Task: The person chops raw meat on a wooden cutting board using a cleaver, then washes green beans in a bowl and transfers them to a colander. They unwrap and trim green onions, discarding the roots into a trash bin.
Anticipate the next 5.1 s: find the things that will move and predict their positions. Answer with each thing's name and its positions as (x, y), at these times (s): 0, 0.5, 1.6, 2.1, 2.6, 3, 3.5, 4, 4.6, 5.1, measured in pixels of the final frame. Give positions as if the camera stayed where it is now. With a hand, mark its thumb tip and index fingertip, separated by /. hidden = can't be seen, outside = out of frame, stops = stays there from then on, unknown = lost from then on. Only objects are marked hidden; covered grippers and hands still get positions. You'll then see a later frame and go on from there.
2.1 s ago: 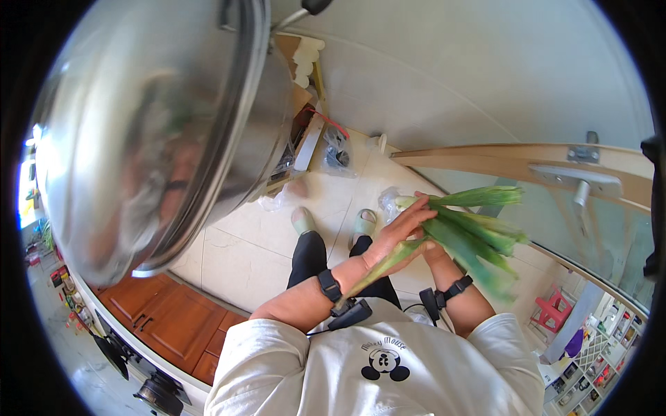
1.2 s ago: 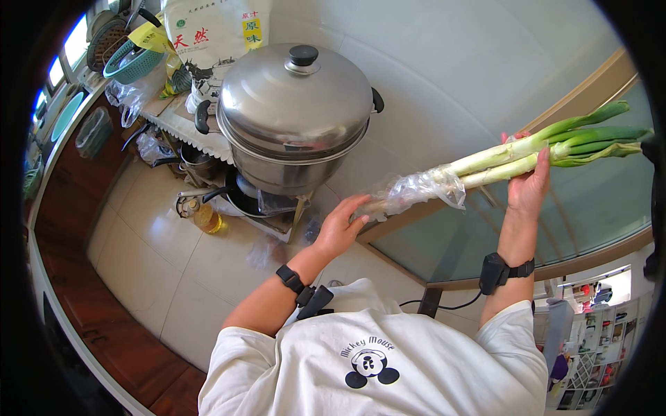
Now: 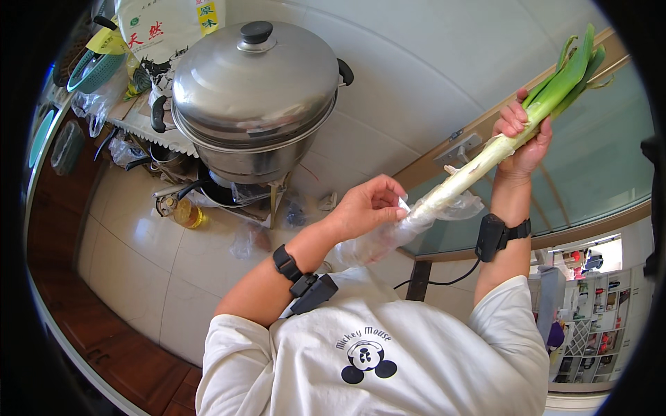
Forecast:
long green onion: (489, 158) (494, 145) (482, 143) (449, 88) (161, 260) (143, 397) (109, 342) (106, 312) (131, 291) (160, 388)
long green onion: (493, 162) (499, 149) (490, 144) (464, 92) (146, 199) (117, 374) (86, 321) (89, 281) (124, 262) (145, 373)
clear plastic bag: (401, 227) (412, 200) (429, 205) (444, 211) (370, 230) (280, 296) (277, 297) (290, 290) (294, 307) (302, 295)
left hand: (404, 212)/(406, 194) (388, 201)/(383, 195) (398, 234)/(400, 191) (426, 198)/(422, 166) (332, 197)/(312, 194) (236, 287)/(214, 298) (215, 276)/(189, 287) (238, 267)/(209, 269) (261, 292)/(228, 277) (210, 316)/(179, 318)
right hand: (552, 119)/(523, 89) (551, 118)/(527, 94) (518, 104)/(489, 84) (528, 46)/(455, 24) (395, 204)/(399, 192) (304, 295)/(302, 292) (284, 269)/(273, 270) (301, 268)/(293, 266) (315, 244)/(317, 245) (312, 304)/(300, 302)

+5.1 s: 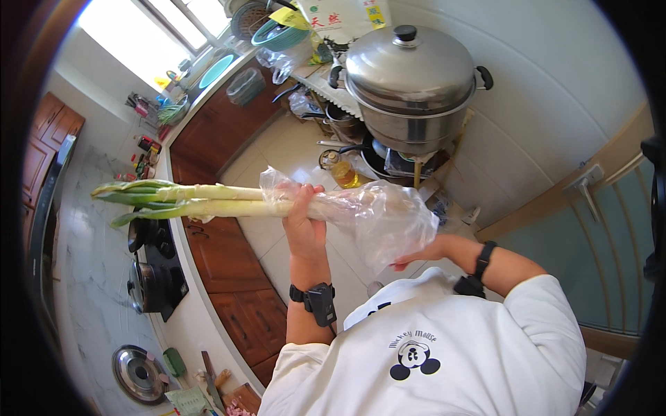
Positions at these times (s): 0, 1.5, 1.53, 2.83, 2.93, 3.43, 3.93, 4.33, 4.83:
long green onion: (239, 208) (384, 140) (386, 139) (365, 134) (362, 139) (324, 143) (313, 160) (305, 170) (308, 178)
long green onion: (239, 193) (400, 128) (402, 128) (371, 130) (369, 134) (331, 132) (320, 148) (312, 153) (312, 163)
clear plastic bag: (380, 218) (429, 233) (430, 233) (429, 237) (422, 240) (449, 211) (440, 206) (423, 208) (415, 193)
left hand: (308, 189)/(288, 181) (414, 218)/(404, 190) (416, 217)/(405, 188) (416, 217)/(408, 185) (410, 217)/(400, 187) (401, 208)/(383, 174) (394, 202)/(370, 172) (385, 196)/(354, 170) (376, 197)/(343, 171)
right hand: (392, 253)/(385, 246) (379, 171)/(382, 146) (380, 169)/(385, 145) (376, 176)/(387, 146) (384, 190)/(394, 156) (420, 238)/(431, 214) (412, 243)/(405, 227) (405, 268)/(403, 260) (421, 221)/(421, 209)

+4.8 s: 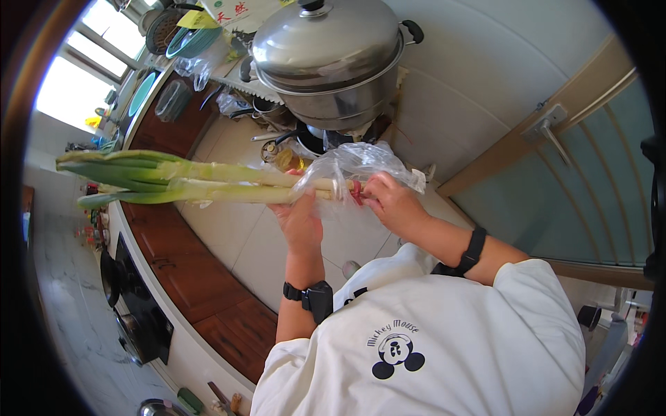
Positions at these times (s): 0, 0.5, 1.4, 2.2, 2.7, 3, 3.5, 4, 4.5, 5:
long green onion: (234, 191) (239, 207) (227, 227) (223, 246) (206, 252) (194, 256) (214, 243) (335, 158) (407, 139) (480, 160)
long green onion: (234, 174) (239, 192) (226, 214) (221, 234) (208, 239) (193, 241) (217, 232) (345, 152) (429, 137) (485, 165)
clear plastic bag: (354, 175) (349, 177) (343, 178) (336, 191) (334, 195) (331, 195) (342, 196) (399, 230) (436, 215) (438, 194)
left hand: (311, 191)/(269, 172) (297, 198)/(257, 182) (289, 208)/(245, 198) (281, 225)/(236, 216) (298, 226)/(248, 216) (303, 224)/(253, 215) (306, 225)/(260, 211) (377, 213)/(367, 190) (428, 199)/(426, 177) (445, 200)/(453, 181)
right hand: (369, 202)/(366, 190) (379, 202)/(378, 199) (367, 206)/(364, 200) (376, 225)/(376, 216) (346, 211)/(350, 209) (346, 209)/(352, 206) (366, 199)/(366, 194) (361, 211)/(359, 153) (448, 233)/(450, 214) (458, 184)/(458, 168)

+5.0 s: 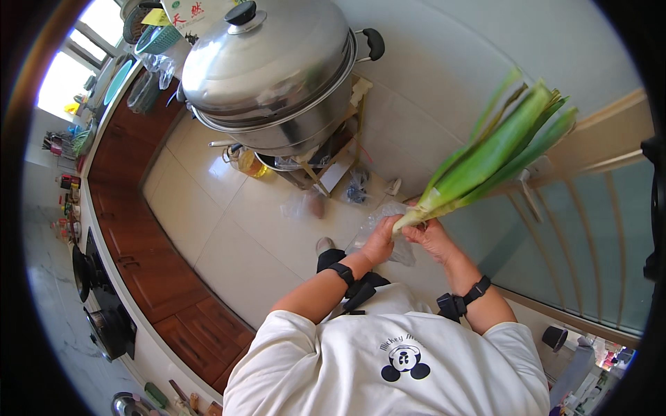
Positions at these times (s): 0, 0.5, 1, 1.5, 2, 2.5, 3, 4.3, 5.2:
long green onion: (437, 200) (424, 195) (388, 167) (370, 151) (368, 151) (370, 165) (359, 147) (403, 152) (415, 181)
long green onion: (442, 206) (425, 164) (390, 147) (370, 133) (371, 132) (371, 135) (368, 127) (361, 132) (361, 132)
clear plastic bag: (383, 234) (387, 198) (368, 183) (371, 185) (374, 186) (377, 188) (376, 186) (376, 177) (373, 183)
left hand: (393, 237)/(403, 218) (389, 215)/(387, 187) (351, 221)/(349, 206) (324, 258)/(322, 247) (328, 252)/(325, 242) (329, 248)/(328, 239) (326, 236)/(325, 226) (330, 241)/(329, 230) (332, 228)/(330, 218)
right hand: (403, 231)/(409, 208) (391, 202)/(396, 198) (374, 175)/(379, 172) (365, 164)/(373, 161) (365, 163)/(372, 157) (373, 164)/(378, 160) (362, 150)/(365, 146) (386, 155)/(390, 155) (403, 174)/(407, 172)

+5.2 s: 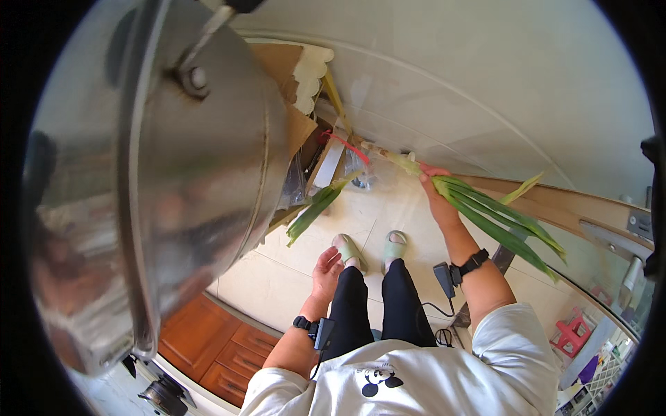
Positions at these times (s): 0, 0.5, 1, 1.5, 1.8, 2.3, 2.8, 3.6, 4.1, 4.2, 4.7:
long green onion: (442, 184) (409, 276) (271, 352) (244, 360) (236, 357) (234, 380) outside (105, 353) (62, 300) (57, 285) (46, 198)
long green onion: (333, 190) (333, 190) (333, 190) (330, 206) hidden hidden hidden hidden hidden hidden hidden
left hand: (341, 261)/(336, 247) (399, 301)/(386, 275) (280, 336)/(270, 330) (253, 349)/(246, 344) (249, 343)/(241, 338) (248, 363)/(236, 359) (214, 409)/(204, 407) (99, 331)/(95, 329) (61, 284)/(59, 285) (57, 270)/(54, 271) (50, 193)/(48, 191)
right hand: (423, 177)/(427, 173) (389, 297)/(390, 288) (292, 311)/(284, 294) (330, 195)/(328, 194) (382, 181)/(375, 178) (381, 155)/(376, 155) (330, 255)/(329, 253) (179, 241)/(179, 236) (103, 226)/(104, 225) (98, 221)/(99, 220) (82, 170)/(83, 169)

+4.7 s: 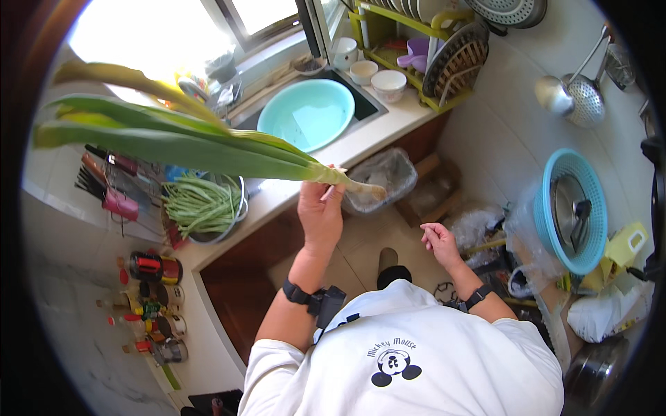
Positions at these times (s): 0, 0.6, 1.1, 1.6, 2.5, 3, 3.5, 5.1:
long green onion: (297, 166) (337, 99) (334, 99) (329, 111) (317, 122) (325, 120) (330, 123) (301, 141)
left hand: (341, 187)/(329, 169) (361, 131)/(352, 123) (362, 125)/(349, 113) (351, 119)/(347, 119) (346, 125)/(340, 122) (350, 124)/(342, 122) (356, 127)/(347, 125) (316, 141)/(313, 141)
right hand: (425, 232)/(420, 229) (356, 126)/(356, 118) (358, 120)/(354, 114) (356, 130)/(357, 129) (361, 136)/(357, 135) (359, 136)/(358, 132) (365, 139)/(362, 136) (401, 180)/(400, 182)

